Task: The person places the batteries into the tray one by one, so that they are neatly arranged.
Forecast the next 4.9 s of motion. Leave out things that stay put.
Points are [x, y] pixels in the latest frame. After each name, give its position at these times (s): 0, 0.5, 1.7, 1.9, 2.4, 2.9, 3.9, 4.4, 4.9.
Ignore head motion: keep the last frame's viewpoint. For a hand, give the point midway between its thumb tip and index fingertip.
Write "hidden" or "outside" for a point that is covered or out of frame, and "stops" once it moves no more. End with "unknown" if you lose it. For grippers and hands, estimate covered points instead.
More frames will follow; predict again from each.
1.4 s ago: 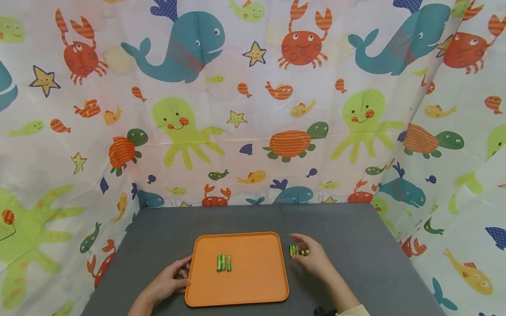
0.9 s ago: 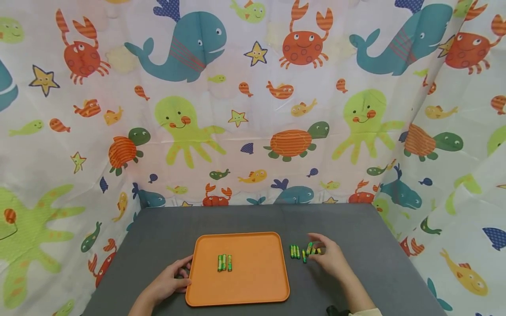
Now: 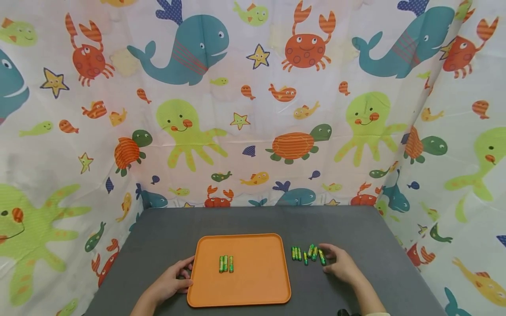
green and yellow battery: [322, 257] [322, 257] [314, 247] [308, 247] [287, 245] [268, 247] [241, 260] [234, 261] [234, 262]
right hand: [322, 256] [322, 257] [313, 246] [308, 245] [288, 244] [269, 247] [242, 260] [235, 261] [235, 261]

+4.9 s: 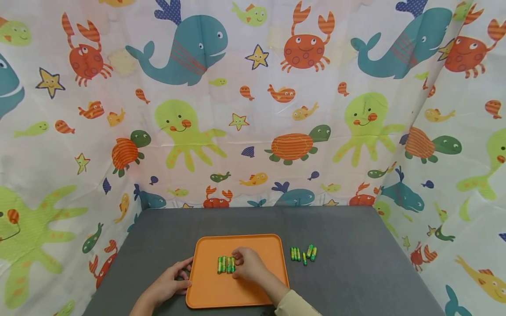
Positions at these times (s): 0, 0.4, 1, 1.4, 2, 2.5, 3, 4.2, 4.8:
green and yellow battery: [314, 254] [314, 254] [314, 254] [314, 254] [314, 254] [314, 254] [313, 255] [285, 244] [252, 254]
right hand: [234, 264] [236, 263] [250, 247] [269, 242] [301, 241] [313, 249] [312, 253] [284, 243] [253, 253]

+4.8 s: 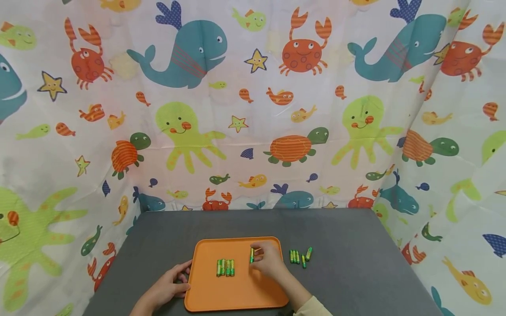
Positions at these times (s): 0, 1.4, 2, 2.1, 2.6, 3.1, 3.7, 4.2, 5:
green and yellow battery: [251, 255] [236, 266] stops
green and yellow battery: [308, 254] [308, 254] [308, 254] [308, 254] [308, 254] [308, 254] [308, 251] [304, 247] [271, 247]
right hand: [252, 255] [242, 263] [269, 245] [275, 243] [305, 243] [308, 250] [309, 251] [306, 246] [272, 246]

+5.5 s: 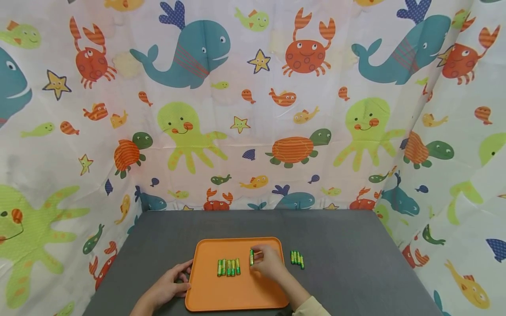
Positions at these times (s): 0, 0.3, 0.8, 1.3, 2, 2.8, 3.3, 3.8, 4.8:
green and yellow battery: [251, 257] [244, 262] [240, 265] stops
green and yellow battery: [302, 262] [302, 262] [302, 262] [302, 262] [302, 262] [302, 262] [302, 262] [303, 261] [267, 256]
right hand: [252, 256] [245, 261] [242, 264] [247, 258] [275, 246] [302, 257] [303, 261] [304, 261] [267, 255]

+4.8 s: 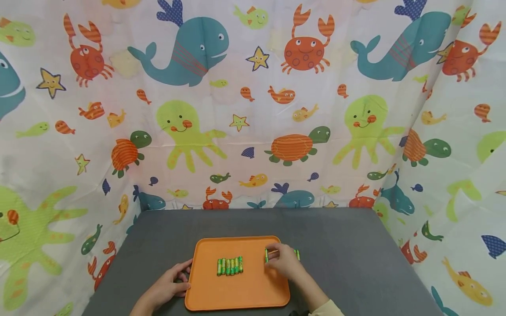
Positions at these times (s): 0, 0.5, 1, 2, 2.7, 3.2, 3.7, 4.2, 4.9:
green and yellow battery: [266, 255] [247, 260] [244, 264] stops
green and yellow battery: [298, 255] [298, 255] [298, 255] [298, 255] [298, 255] [298, 257] [301, 256] [296, 251] [272, 253]
right hand: [267, 255] [247, 260] [245, 263] [278, 248] [300, 256] [300, 257] [301, 255] [296, 250] [272, 252]

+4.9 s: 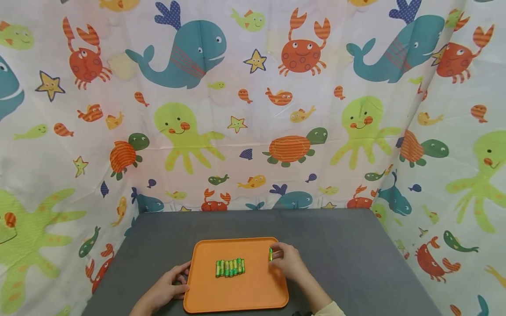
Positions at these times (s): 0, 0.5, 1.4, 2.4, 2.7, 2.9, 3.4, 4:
green and yellow battery: [270, 254] [254, 260] [246, 265] stops
right hand: [271, 253] [255, 259] [247, 264] [276, 246] [288, 249] [293, 253] [294, 256] [292, 248]

